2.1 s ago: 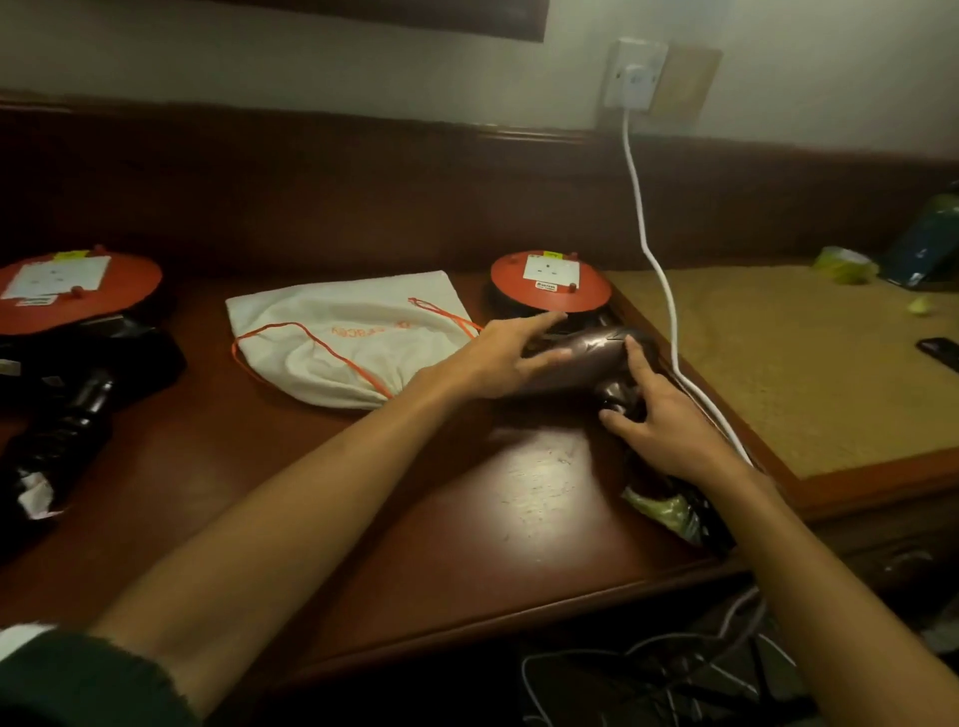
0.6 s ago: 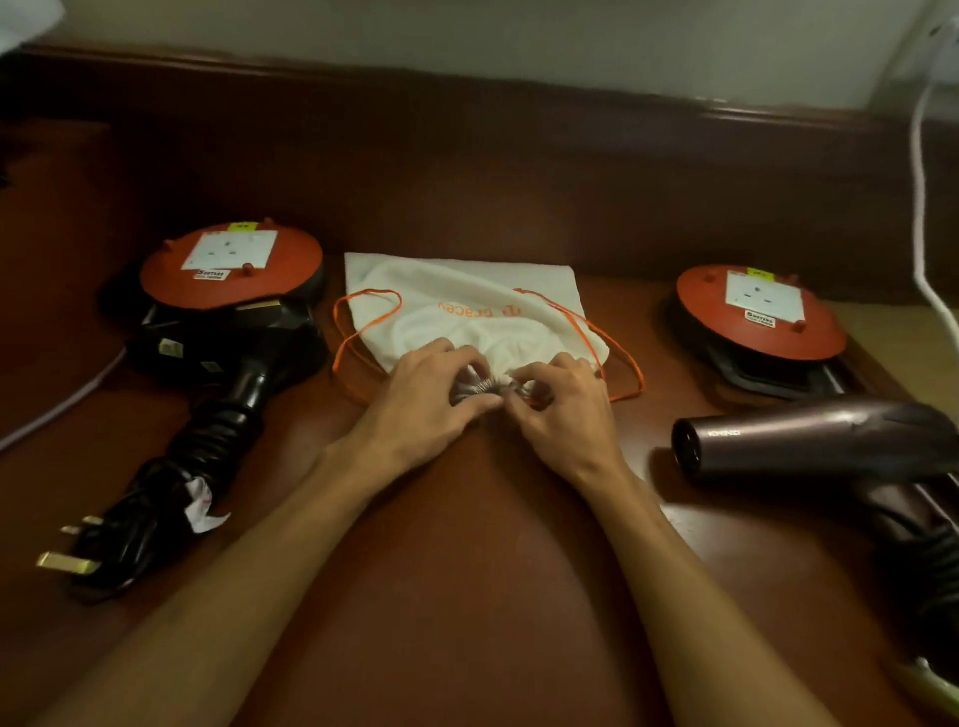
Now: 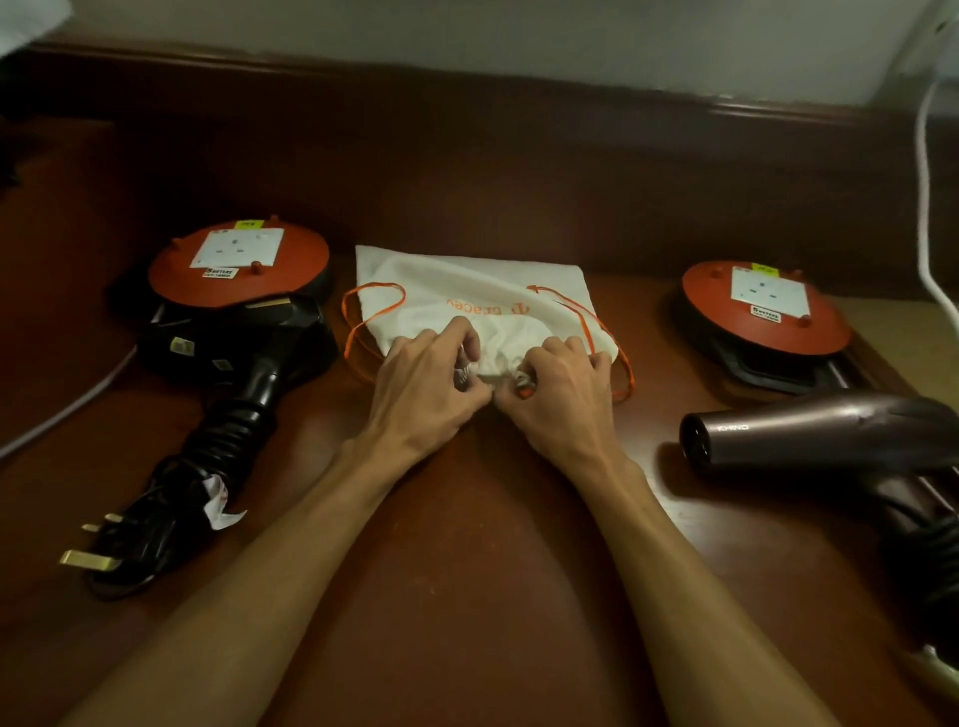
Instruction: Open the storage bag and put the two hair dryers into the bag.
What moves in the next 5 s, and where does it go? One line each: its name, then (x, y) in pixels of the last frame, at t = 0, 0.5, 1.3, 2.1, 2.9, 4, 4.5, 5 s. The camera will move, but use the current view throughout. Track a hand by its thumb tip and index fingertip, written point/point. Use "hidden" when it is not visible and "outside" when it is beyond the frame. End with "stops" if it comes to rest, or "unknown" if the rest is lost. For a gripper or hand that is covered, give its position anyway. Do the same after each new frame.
white drawstring bag with orange strings: (474, 310) (474, 311) (475, 318) (468, 319) (466, 334) (486, 401) (501, 392) (535, 401)
metallic purple-brown hair dryer: (875, 453) (875, 453) (875, 453) (875, 453) (875, 453) (846, 432) (833, 432) (573, 491)
left hand: (481, 385)/(475, 363) (393, 348)/(391, 337) (379, 350)/(398, 305) (348, 345)/(348, 307) (279, 358)/(308, 306) (480, 481)/(481, 438) (508, 429)/(496, 432) (561, 355)/(553, 351)
right hand: (503, 375)/(527, 386) (562, 366)/(567, 361) (589, 367)/(580, 331) (609, 345)/(605, 332) (652, 381)/(648, 369) (838, 494)/(873, 436) (850, 511)/(899, 406) (609, 622)/(616, 467)

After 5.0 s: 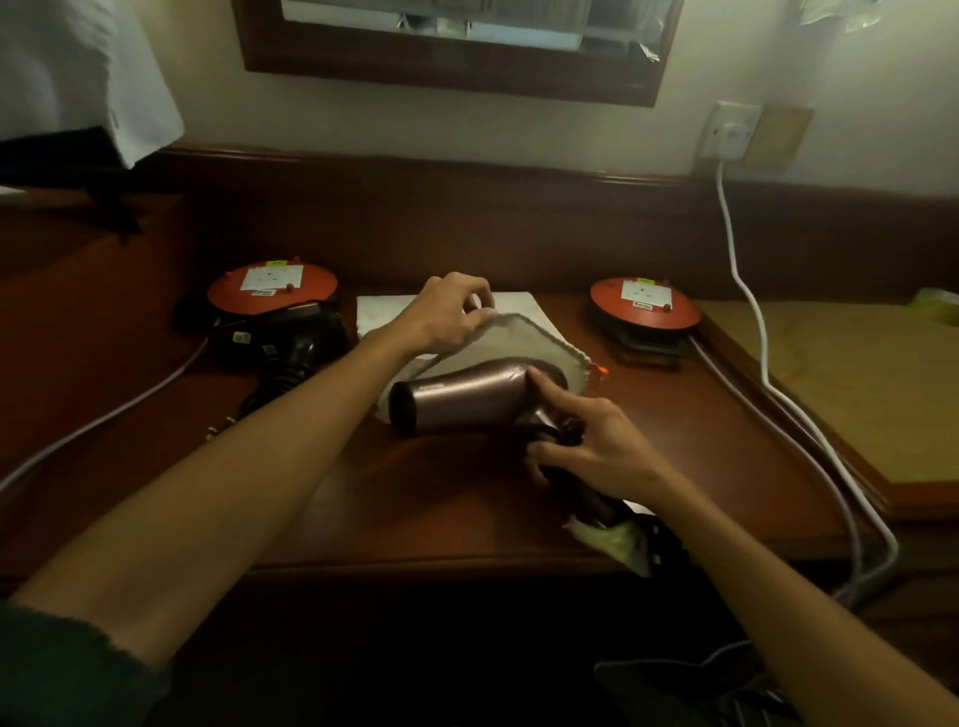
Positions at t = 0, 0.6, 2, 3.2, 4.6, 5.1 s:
white drawstring bag with orange strings: (487, 342) (477, 362) (476, 366) (483, 354) (426, 330) (466, 372)
metallic purple-brown hair dryer: (517, 408) (523, 382) (528, 360) hidden hidden hidden
black hair dryer: (294, 351) (294, 351) (294, 351) (294, 351) (513, 325) (536, 336)
left hand: (500, 313)/(495, 313) (484, 334)/(493, 329) (499, 322)/(511, 319) (486, 385)/(481, 386) (512, 370)/(500, 349) (455, 405)/(448, 395)
right hand: (535, 449)/(531, 362) (514, 430)/(533, 356) (544, 386)/(539, 340) (531, 432)/(538, 428) (529, 337)/(492, 341) (556, 357)/(530, 356)

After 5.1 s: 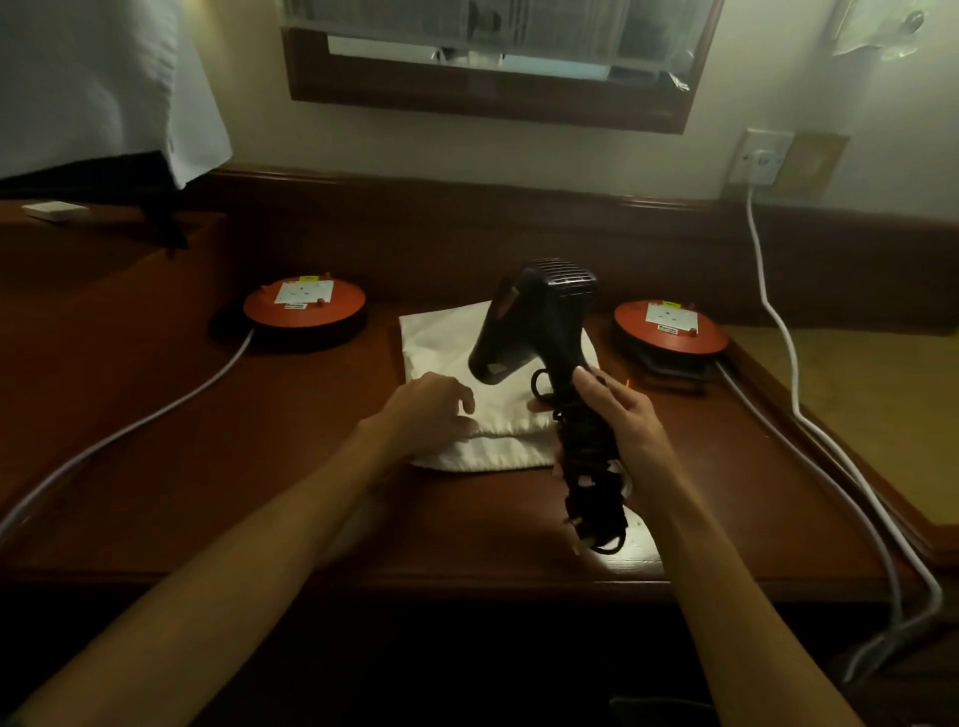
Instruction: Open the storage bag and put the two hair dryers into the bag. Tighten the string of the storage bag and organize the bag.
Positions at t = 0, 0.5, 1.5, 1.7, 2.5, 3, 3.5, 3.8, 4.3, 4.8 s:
white drawstring bag with orange strings: (487, 390) (500, 386) (518, 374) (518, 370) (493, 363) (487, 362) (489, 369) (489, 374) (489, 371) (488, 355)
black hair dryer: (559, 357) (524, 389) (482, 393) (485, 386) hidden hidden hidden hidden hidden hidden
left hand: (475, 422)/(468, 411) (450, 366)/(451, 373) (476, 306)/(478, 298) (496, 323)/(495, 314) (471, 391)/(456, 376) (431, 413)/(422, 402) (395, 439)/(374, 450) (355, 431)/(346, 441) (435, 428)/(411, 399) (423, 382)/(388, 406)
right hand: (579, 378)/(552, 376) (544, 425)/(530, 395) (497, 447)/(507, 389) (482, 422)/(497, 373) (465, 437)/(464, 396) (534, 409)/(554, 377) (611, 436)/(612, 444) (634, 453)/(632, 462) (557, 448)/(571, 427) (563, 414)/(585, 424)

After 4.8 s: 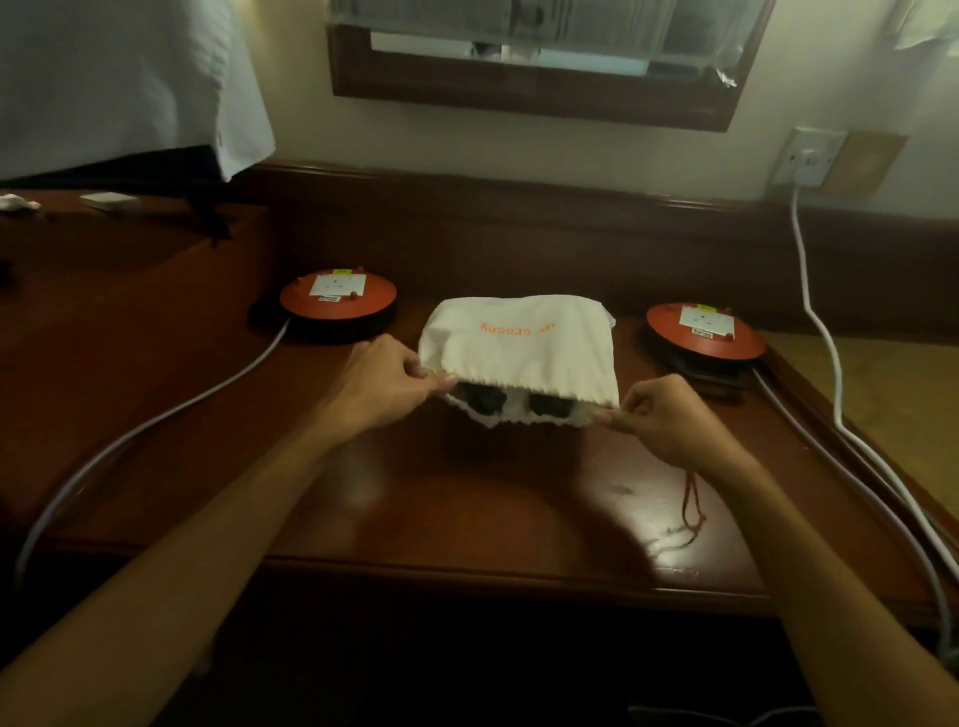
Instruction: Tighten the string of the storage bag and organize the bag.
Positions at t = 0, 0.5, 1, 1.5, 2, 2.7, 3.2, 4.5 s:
white drawstring bag with orange strings: (520, 354) (520, 311) (530, 355) (534, 365) (516, 388) (528, 323) (515, 354) (508, 417)
left hand: (455, 378)/(420, 401) (383, 175)/(359, 224) (510, 216)/(490, 242) (520, 418)/(491, 392) (488, 468)/(484, 459) (476, 209)/(480, 230) (452, 270)/(442, 293) (512, 361)/(491, 334)
right hand: (594, 416)/(616, 427) (705, 241)/(708, 283) (631, 224)/(633, 256) (568, 420)/(571, 415) (558, 461)/(565, 471) (595, 217)/(586, 243) (604, 270)/(610, 302) (508, 360)/(524, 327)

